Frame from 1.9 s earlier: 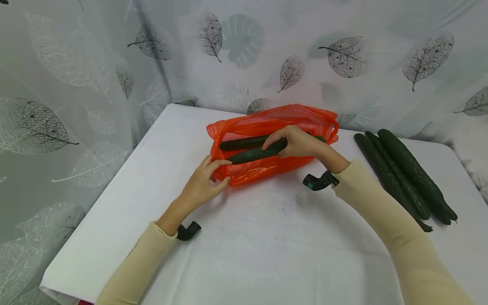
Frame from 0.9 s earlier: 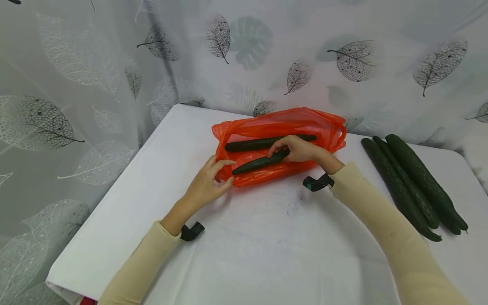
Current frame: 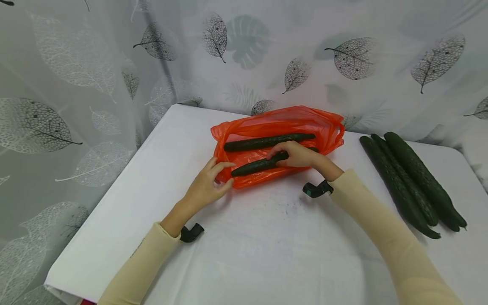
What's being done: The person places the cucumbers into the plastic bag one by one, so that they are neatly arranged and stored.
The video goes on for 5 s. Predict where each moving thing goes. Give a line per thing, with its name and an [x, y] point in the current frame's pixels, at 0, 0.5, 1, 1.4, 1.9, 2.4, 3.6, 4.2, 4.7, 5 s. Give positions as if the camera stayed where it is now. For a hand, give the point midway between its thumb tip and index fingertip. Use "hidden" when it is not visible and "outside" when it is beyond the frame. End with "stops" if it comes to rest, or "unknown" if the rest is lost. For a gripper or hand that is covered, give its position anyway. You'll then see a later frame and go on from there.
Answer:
right hand: [274, 162] [274, 160] [278, 163] [284, 166] [297, 167] [312, 168] [363, 167] [409, 161] [427, 160] [422, 160]

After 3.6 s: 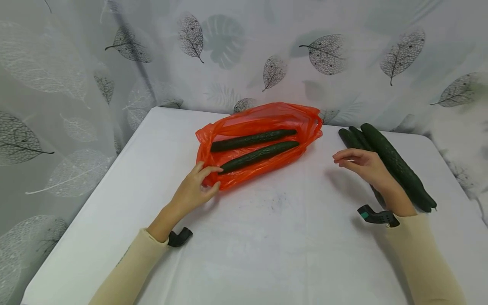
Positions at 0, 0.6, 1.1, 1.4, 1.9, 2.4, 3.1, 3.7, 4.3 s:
thick dark green cucumber: [397, 163] [397, 163] [397, 163] [397, 163] [393, 160] [391, 159] [393, 160] [390, 156] [382, 154]
right hand: [340, 159] [381, 151] [398, 149] [394, 149] [393, 151] [393, 151] [390, 150] [387, 147] [378, 147]

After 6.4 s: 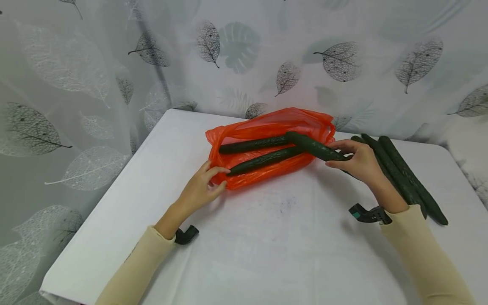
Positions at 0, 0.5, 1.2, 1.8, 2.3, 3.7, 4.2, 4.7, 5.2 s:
thick dark green cucumber: [339, 159] [323, 157] [311, 155] [299, 152] [293, 150] [272, 146] [268, 145] stops
right hand: [330, 155] [318, 156] [301, 153] [291, 151] [285, 150] [269, 147] stops

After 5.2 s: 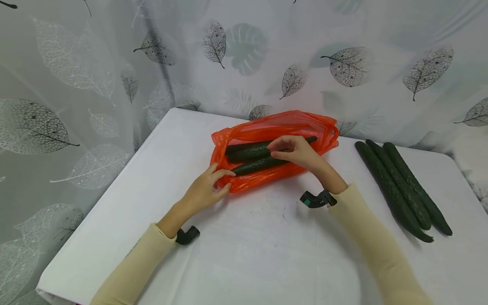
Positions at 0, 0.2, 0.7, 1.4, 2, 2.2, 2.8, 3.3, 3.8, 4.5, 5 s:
long cucumber with curved tip: [388, 190] [388, 190] [388, 190] [388, 190] [388, 190] [388, 190] [388, 190] [388, 190] [392, 186] [388, 186] [395, 179]
right hand: [273, 151] [275, 152] [288, 157] [321, 157] [347, 159] [357, 160] [380, 165] [384, 171] [382, 172] [380, 174] [385, 168]

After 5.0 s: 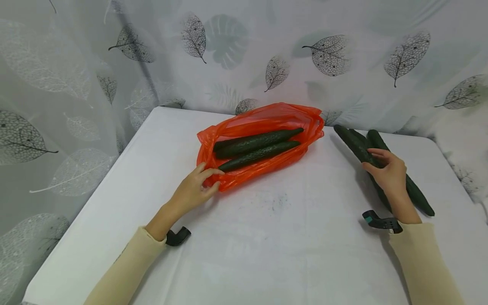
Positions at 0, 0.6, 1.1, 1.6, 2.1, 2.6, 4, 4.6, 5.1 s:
long cucumber with curved tip: [376, 168] [379, 159] [371, 158] [354, 155] [339, 149] [313, 145] [280, 148] [268, 151] [265, 151]
right hand: [369, 157] [371, 146] [363, 145] [350, 147] [333, 145] [311, 144] [266, 151] [257, 155] [252, 156]

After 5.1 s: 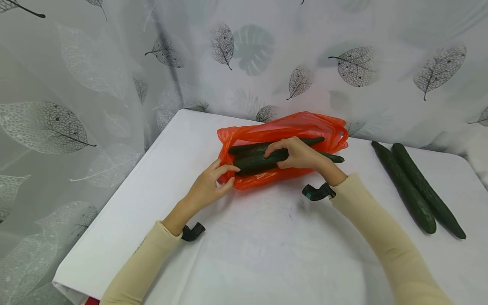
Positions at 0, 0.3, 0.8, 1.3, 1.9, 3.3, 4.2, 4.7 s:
right hand: [273, 161] [268, 163] [267, 164] [269, 164] [275, 168] [316, 162] [351, 158] [378, 162]

